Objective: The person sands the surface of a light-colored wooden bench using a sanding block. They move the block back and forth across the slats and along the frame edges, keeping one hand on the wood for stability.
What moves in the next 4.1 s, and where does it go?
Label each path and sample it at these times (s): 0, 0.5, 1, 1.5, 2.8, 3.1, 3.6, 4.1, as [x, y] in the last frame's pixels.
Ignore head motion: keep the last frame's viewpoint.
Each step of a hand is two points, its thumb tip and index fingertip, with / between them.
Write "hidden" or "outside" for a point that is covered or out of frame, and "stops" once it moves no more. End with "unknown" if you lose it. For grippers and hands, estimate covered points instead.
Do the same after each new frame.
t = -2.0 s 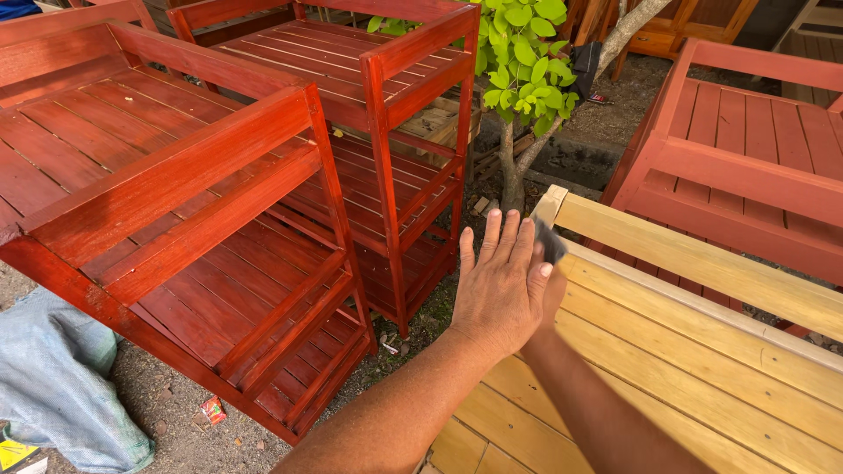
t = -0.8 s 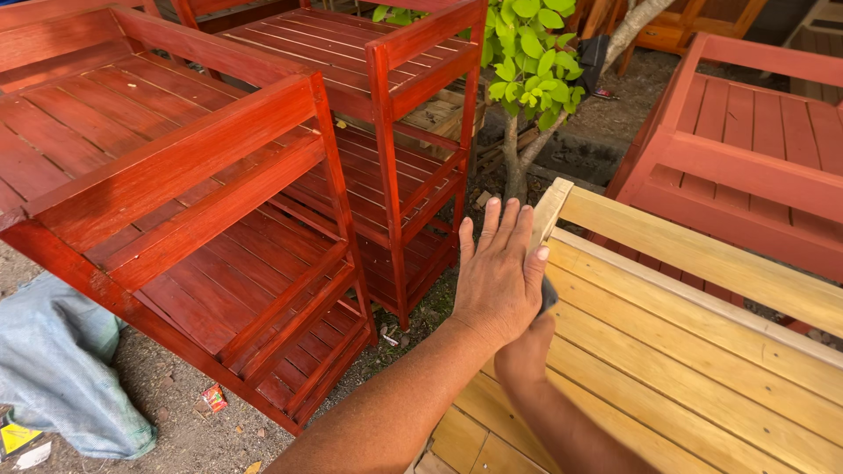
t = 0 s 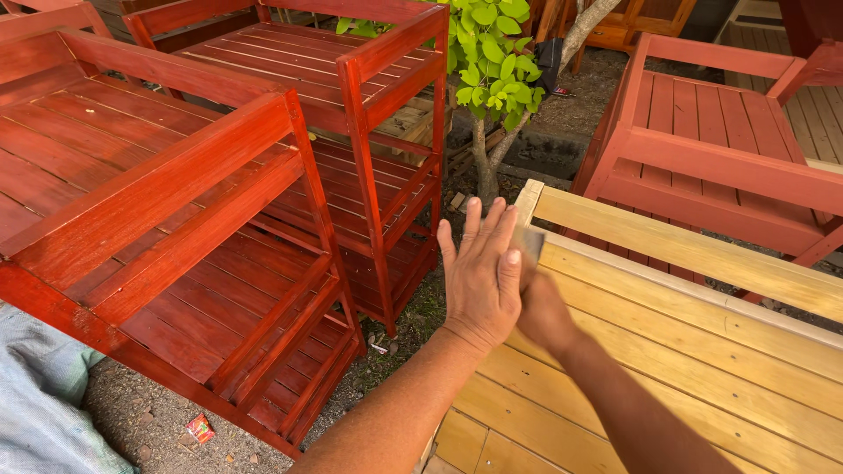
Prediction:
gray sandpaper sheet: [528, 249] [505, 269] [490, 303] [478, 343] [414, 425] [420, 422] [418, 414] [412, 432]
left hand: [511, 247]/[509, 209] [475, 254]/[487, 219] [481, 244]/[496, 238] [525, 265]/[490, 294] [498, 314]/[483, 313] [495, 322]/[482, 320] [495, 317]/[473, 336] [472, 319]/[457, 325]
right hand: [496, 290]/[499, 251] [481, 311]/[471, 281] [463, 356]/[449, 339] [452, 377]/[423, 356] outside/[379, 456] outside/[377, 440] [409, 470]/[361, 440] outside/[366, 467]

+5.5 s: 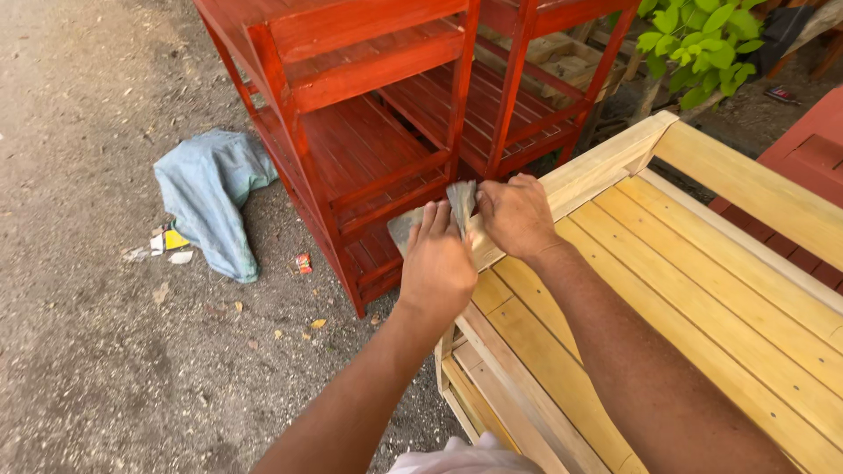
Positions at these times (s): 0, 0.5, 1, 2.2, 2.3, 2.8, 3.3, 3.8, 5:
gray sandpaper sheet: [437, 216] [425, 219] [425, 236] [427, 222] [429, 228] [427, 221] [419, 211] [420, 222] [430, 234]
left hand: [470, 241]/[452, 217] [466, 241]/[445, 214] [465, 261]/[444, 238] [455, 248]/[440, 213] [459, 252]/[443, 222] [454, 242]/[438, 212] [449, 230]/[431, 204] [442, 248]/[430, 213] [451, 251]/[442, 241]
right hand: [481, 196]/[483, 203] [473, 194]/[476, 202] [468, 193]/[469, 200] [470, 190]/[473, 200] [470, 192]/[472, 198] [470, 188]/[472, 199] stops

